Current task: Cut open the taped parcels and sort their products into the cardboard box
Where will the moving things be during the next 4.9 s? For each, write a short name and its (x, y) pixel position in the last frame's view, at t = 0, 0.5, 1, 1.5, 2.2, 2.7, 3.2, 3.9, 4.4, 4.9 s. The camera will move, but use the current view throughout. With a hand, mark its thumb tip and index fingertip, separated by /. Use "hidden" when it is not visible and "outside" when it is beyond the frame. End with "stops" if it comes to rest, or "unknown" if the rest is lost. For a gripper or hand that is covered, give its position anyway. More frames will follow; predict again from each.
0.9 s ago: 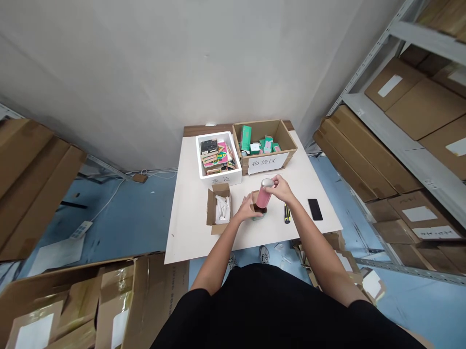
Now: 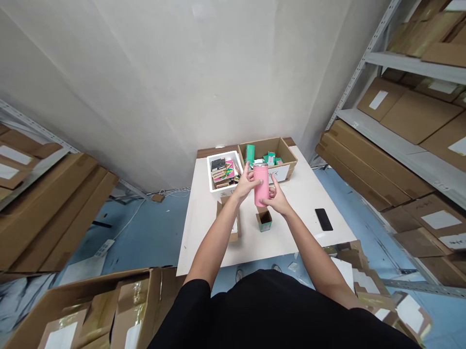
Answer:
pink bottle with silver lid: (261, 184) (263, 185) (265, 186) (267, 186) (265, 195) (263, 211) (263, 218) hidden hidden hidden
left hand: (265, 181)/(246, 159) (268, 178)/(250, 158) (270, 179)/(252, 158) (273, 180)/(253, 158) (267, 190)/(263, 177) (265, 210)/(262, 198) (259, 214)/(257, 209) (264, 223)/(265, 215) stops
right hand: (259, 199)/(271, 174) (260, 199)/(274, 174) (263, 200)/(278, 174) (263, 198)/(278, 175) (269, 209)/(271, 192) (269, 212)/(272, 221) (269, 215)/(268, 220) (270, 222)/(272, 216) (268, 222)/(267, 217) (269, 222)/(268, 219)

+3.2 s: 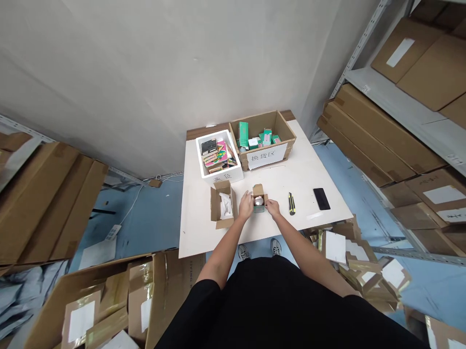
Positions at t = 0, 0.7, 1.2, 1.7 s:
left hand: (254, 199)/(252, 193) (259, 207)/(260, 199) stops

